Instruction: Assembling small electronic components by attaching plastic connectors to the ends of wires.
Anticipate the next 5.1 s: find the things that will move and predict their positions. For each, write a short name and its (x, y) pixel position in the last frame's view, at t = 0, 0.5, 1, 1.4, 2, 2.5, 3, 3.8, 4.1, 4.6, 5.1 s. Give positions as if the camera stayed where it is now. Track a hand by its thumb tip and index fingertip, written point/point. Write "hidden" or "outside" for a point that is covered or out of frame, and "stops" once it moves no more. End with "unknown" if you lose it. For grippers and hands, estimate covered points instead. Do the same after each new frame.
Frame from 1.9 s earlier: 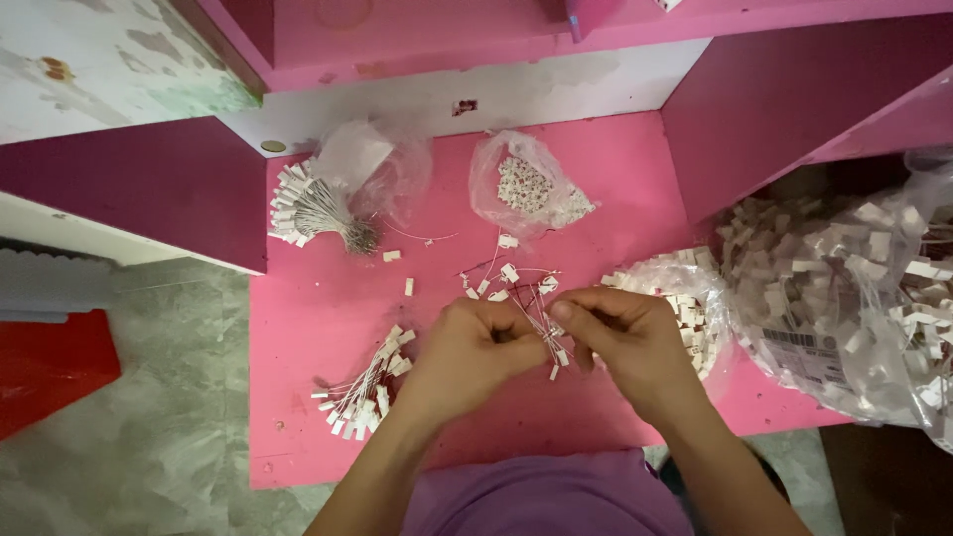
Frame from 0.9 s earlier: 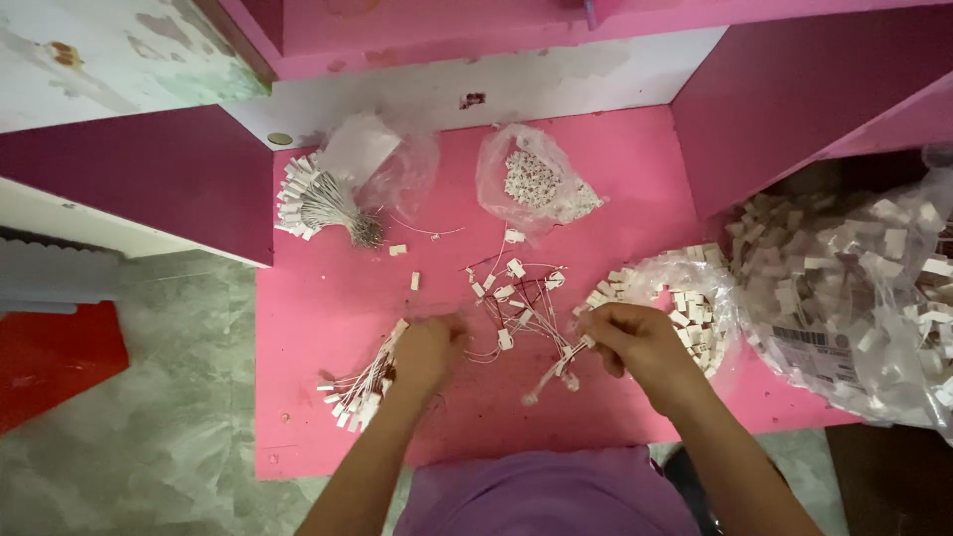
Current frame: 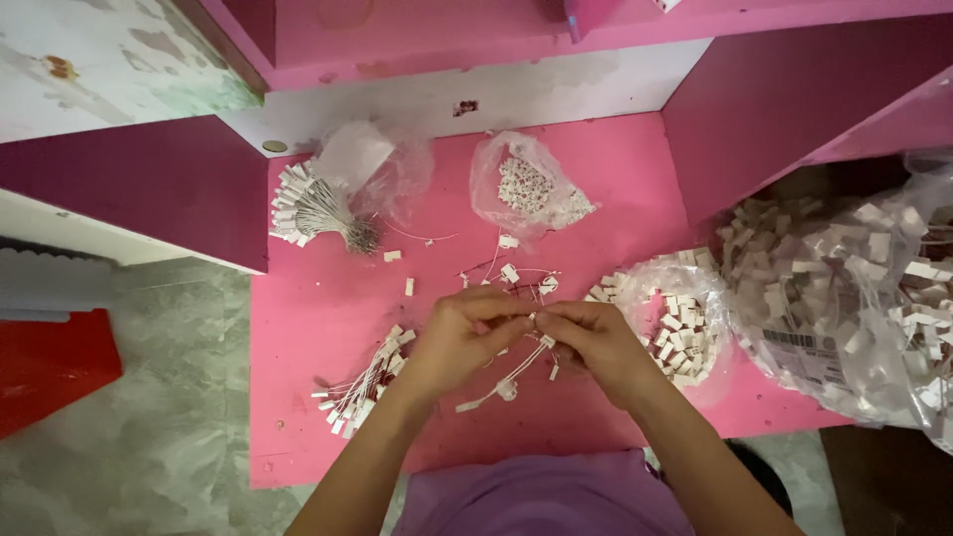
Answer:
red and white wire harness with connectors: (524, 360) (542, 321) (537, 326) (387, 376) hidden hidden hidden hidden hidden hidden hidden
red wire lead with white connector: (496, 336) (496, 336) (496, 336) (496, 336) (496, 336) (501, 342) (498, 352) (487, 396) (489, 401) (490, 402) (516, 335)
white plastic connector housing: (410, 286) (410, 286) (410, 286) (410, 286) (430, 282) hidden hidden hidden hidden hidden hidden
left hand: (523, 323)/(531, 305) (537, 333)/(539, 305) (537, 336)/(532, 312) (391, 338)/(385, 333) (435, 292)/(430, 293) (490, 351)/(495, 324) (499, 362)/(497, 334) (512, 336)/(525, 335) (519, 343)/(534, 357) (517, 338)/(535, 357) (517, 348)/(523, 365)
right hand: (546, 319)/(531, 325) (567, 300)/(558, 297) (551, 304)/(549, 312) (573, 309)/(568, 313) (536, 311)/(532, 308) (537, 344)/(530, 339) (511, 344)/(508, 362) (543, 331)/(519, 323) (539, 324)/(523, 326) (540, 325)/(533, 336) (542, 329)/(521, 321)

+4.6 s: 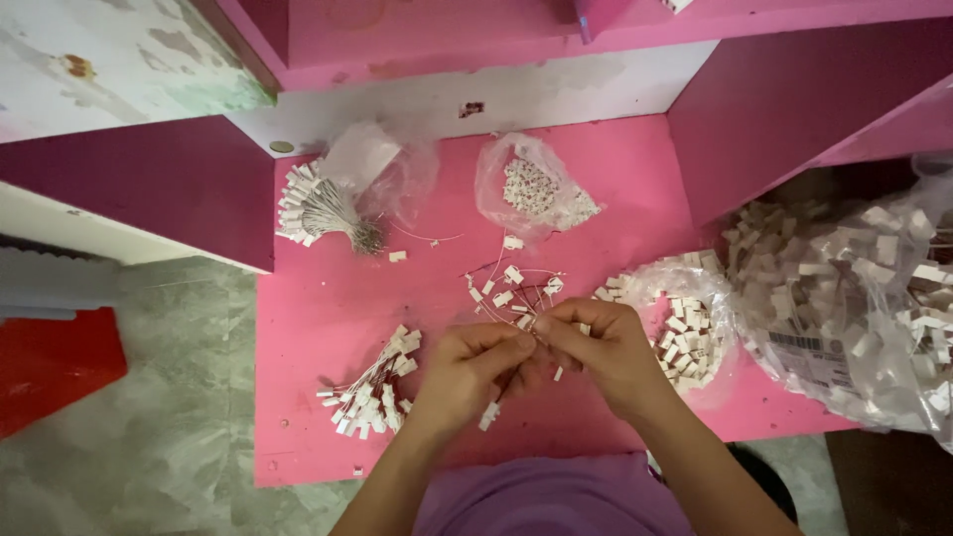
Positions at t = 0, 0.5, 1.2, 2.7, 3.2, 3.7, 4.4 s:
red wire lead with white connector: (496, 402) (523, 335) (481, 412) (473, 399) (521, 352) (515, 346) (533, 334)
white plastic connector housing: hidden hidden (561, 337) (534, 342) (564, 334) (551, 327) hidden
left hand: (523, 338)/(542, 358) (524, 349)/(530, 366) (518, 362)/(525, 380) (512, 351)/(520, 370) (428, 252)/(428, 243) (440, 261)/(431, 260) (528, 321)/(525, 307)
right hand: (547, 325)/(539, 337) (548, 329)/(528, 322) (578, 315)/(556, 325) (541, 354)/(529, 337) (575, 333)/(569, 317) (554, 323)/(547, 326) (543, 322)/(533, 332)

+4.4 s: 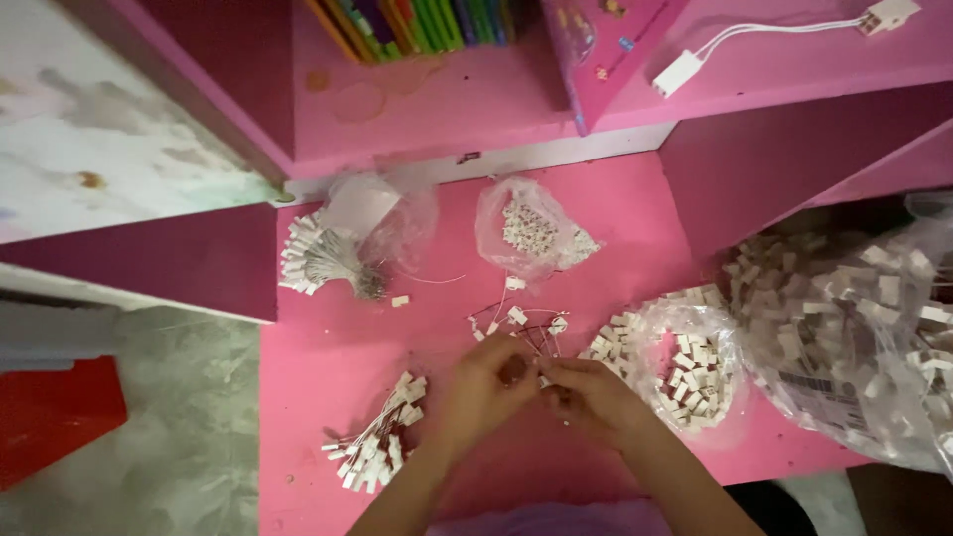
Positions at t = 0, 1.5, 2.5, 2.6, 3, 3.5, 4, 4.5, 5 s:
red wire lead with white connector: (539, 383) (566, 452) (545, 463) (551, 469) (565, 501) (615, 484) (609, 440) (574, 387) (571, 388)
white wire lead with plug: hidden (545, 369) (528, 377) (531, 374) (504, 357) (500, 430) (513, 465) (523, 447) (548, 405)
white plastic connector housing: hidden hidden (544, 417) (548, 424) (550, 439) (579, 445) (585, 413) (577, 384) (574, 382)
left hand: (533, 371)/(530, 357) (488, 369)/(486, 359) (504, 391)/(504, 400) (500, 385)/(505, 395) (515, 389)/(524, 386) (508, 373)/(523, 371) (541, 406)/(552, 416) (542, 416)/(547, 433) (548, 415)/(547, 429)
right hand: (548, 368)/(538, 377) (585, 397)/(583, 408) (530, 395)/(519, 399) (534, 398)/(523, 398) (538, 410)/(532, 433) (545, 431)/(538, 440) (563, 377)/(547, 383) (589, 359)/(566, 361) (590, 362)/(579, 359)

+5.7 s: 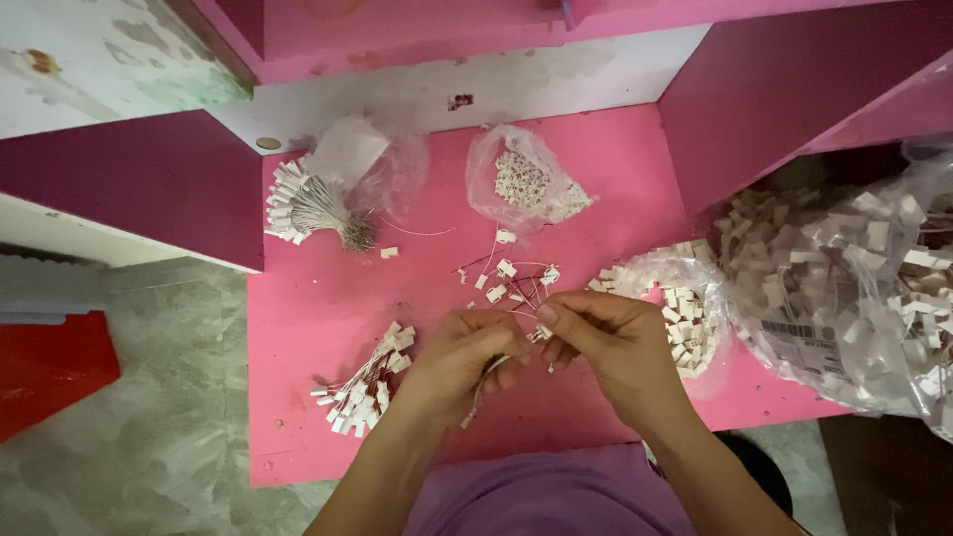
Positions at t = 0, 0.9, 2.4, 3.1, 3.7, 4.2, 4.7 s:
red wire lead with white connector: (541, 335) (537, 333) (547, 373) (500, 378) (538, 345) (544, 333) (527, 348)
white wire lead with plug: (485, 375) (500, 359) (526, 368) (511, 354) (508, 388) (515, 355) hidden
white plastic connector housing: (543, 332) (540, 330) (566, 349) (527, 346) (537, 342) (544, 332) (527, 348)
left hand: (518, 341)/(519, 355) (519, 338)/(518, 354) (448, 300)/(446, 293) (517, 331)/(521, 313) (526, 335)/(523, 311) (538, 347)/(534, 326) (523, 356)/(522, 336)
right hand: (551, 312)/(539, 310) (545, 310)/(534, 310) (573, 327)/(566, 342) (534, 330)/(526, 343) (546, 321)/(535, 332) (554, 310)/(554, 320) (538, 330)/(538, 341)

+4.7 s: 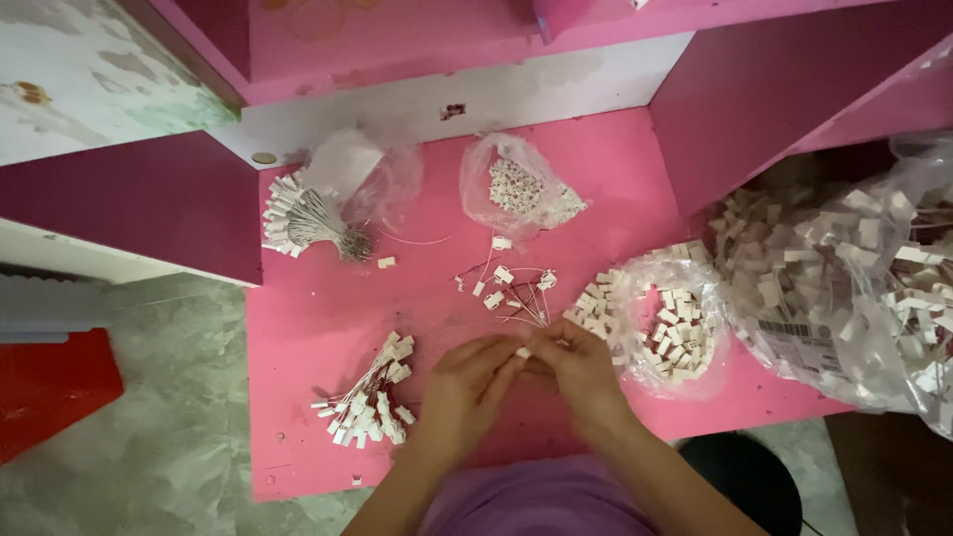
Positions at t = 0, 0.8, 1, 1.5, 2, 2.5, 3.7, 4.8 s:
red wire lead with white connector: (503, 275) (503, 275) (503, 275) (503, 275) (485, 267) (512, 361) (509, 376) (491, 375)
left hand: (518, 361)/(517, 341) (387, 285)/(386, 286) (388, 267)/(379, 272) (502, 311)/(503, 303) (474, 306)/(462, 299) (500, 351)/(502, 353) (504, 359)/(507, 357) (508, 343)/(516, 338)
right hand: (534, 335)/(534, 345) (569, 328)/(563, 339) (573, 326)/(565, 334) (562, 342)/(553, 343) (555, 362)/(548, 361) (518, 351)/(513, 369) (510, 392)/(519, 381) (538, 341)/(526, 349)

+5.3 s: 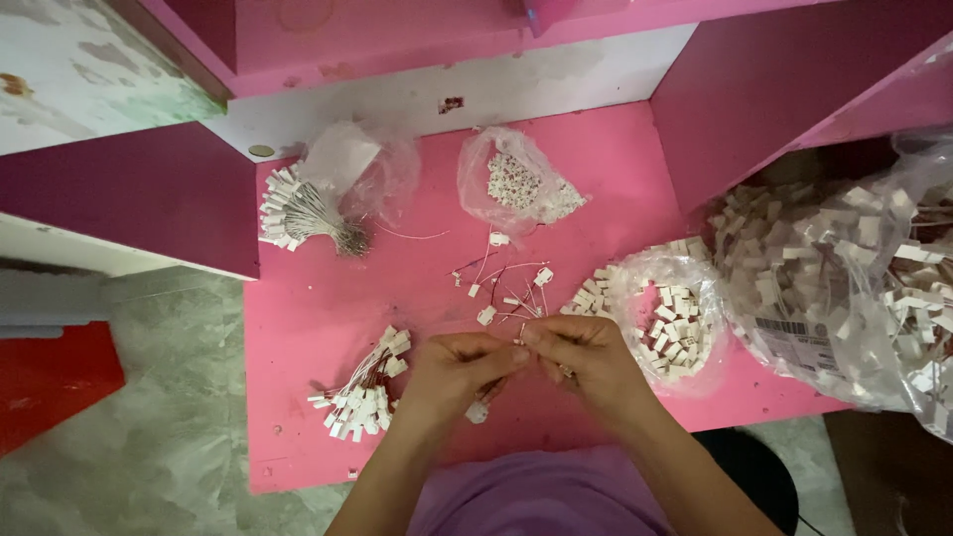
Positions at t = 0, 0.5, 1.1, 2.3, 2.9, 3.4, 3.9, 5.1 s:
red wire lead with white connector: (484, 400) (475, 408) (468, 414) (480, 403) (517, 344) (516, 348) (467, 411) (496, 350)
left hand: (519, 355)/(516, 368) (500, 365)/(496, 374) (505, 371)/(495, 378) (512, 347)/(508, 358) (506, 353)/(504, 360) (512, 350)/(509, 357) (508, 350)/(507, 352) (499, 313)/(502, 299)
right hand: (535, 333)/(521, 342) (549, 345)/(526, 319) (551, 348)/(531, 332) (535, 330)/(516, 320) (540, 328)/(525, 327) (528, 336)/(516, 333) (532, 345)/(522, 349) (531, 317)/(520, 332)

